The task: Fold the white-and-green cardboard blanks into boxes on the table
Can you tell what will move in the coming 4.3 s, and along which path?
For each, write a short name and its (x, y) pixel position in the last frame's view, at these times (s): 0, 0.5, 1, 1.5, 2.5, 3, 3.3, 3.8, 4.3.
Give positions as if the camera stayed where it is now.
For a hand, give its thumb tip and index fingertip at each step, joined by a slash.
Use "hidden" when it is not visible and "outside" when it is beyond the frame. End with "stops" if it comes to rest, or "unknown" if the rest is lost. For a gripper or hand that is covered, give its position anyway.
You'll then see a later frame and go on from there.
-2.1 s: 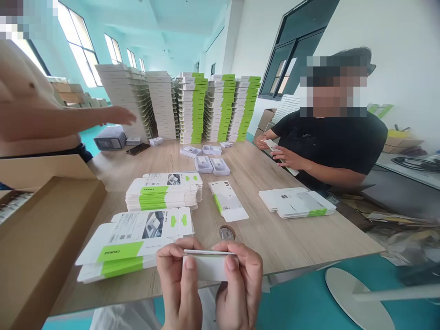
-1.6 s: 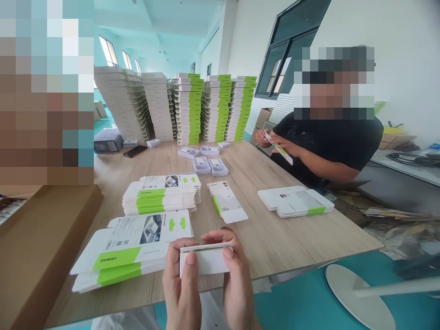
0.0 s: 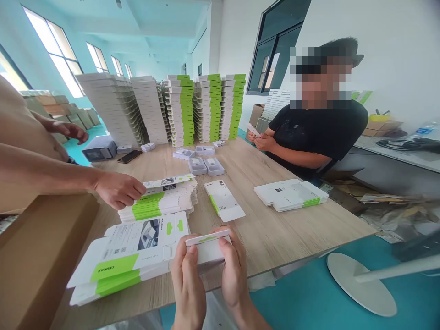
white-and-green cardboard box: (208, 253) (209, 250) (202, 252) (224, 195) stops
white-and-green cardboard box: (132, 244) (132, 244) (132, 244) (130, 244) (223, 287) (197, 283) (189, 292) (186, 277) (193, 265)
left hand: (190, 242)/(204, 245) (199, 250)/(199, 241) (175, 241)/(179, 234) (164, 269)/(169, 261) unknown
right hand: (221, 235)/(213, 241) (225, 226)/(210, 230) (229, 263)/(221, 254) (237, 212)/(240, 203) (234, 238)/(219, 228) (205, 256)/(210, 245) (198, 258)/(210, 268) (209, 249)/(206, 227) (204, 260)/(197, 256)

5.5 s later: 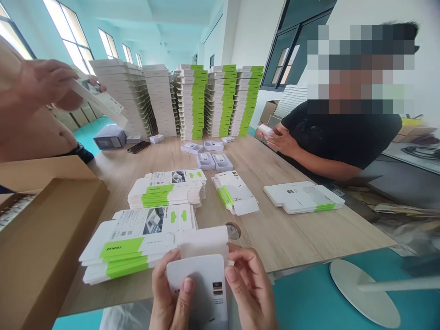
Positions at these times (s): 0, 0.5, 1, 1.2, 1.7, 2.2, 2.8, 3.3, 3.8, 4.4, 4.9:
white-and-green cardboard box: (199, 287) (210, 323) outside outside outside outside outside outside outside outside outside
left hand: (182, 272)/(174, 254) (191, 298)/(189, 291) (193, 314)/(192, 296) (196, 321)/(199, 304) (192, 329)/outside outside outside/(194, 322) outside outside/(234, 312) outside/(211, 305) outside/(225, 315)
right hand: (231, 262)/(228, 264) (232, 297)/(224, 256) (213, 302)/(204, 265) (210, 291)/(197, 271) (241, 308)/(193, 307) (230, 322)/(210, 317) (211, 314)/(228, 313) (210, 318)/(226, 317) (229, 307)/(237, 309) (248, 317)/(244, 323) (237, 317)/(237, 327)

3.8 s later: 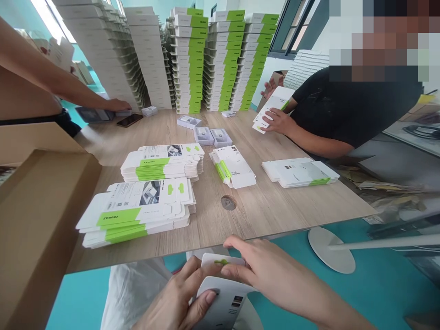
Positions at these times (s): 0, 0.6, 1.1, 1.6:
white-and-green cardboard box: (221, 296) (215, 292) (215, 294) (208, 286)
left hand: (215, 292)/(228, 267) (197, 290)/(207, 262) (199, 309)/(219, 269) (202, 299)/(220, 252)
right hand: (224, 264)/(231, 265) (240, 270)/(237, 275) (230, 270)/(230, 278) (214, 254)/(220, 275)

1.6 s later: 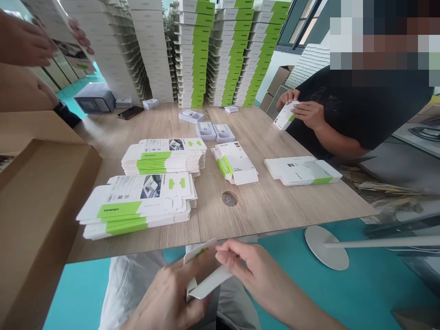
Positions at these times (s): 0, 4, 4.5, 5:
white-and-green cardboard box: (208, 280) (205, 261) (201, 256) (202, 251)
left hand: (202, 291)/(220, 247) (194, 242)/(198, 247) (185, 242)/(194, 245) (180, 236)/(188, 228)

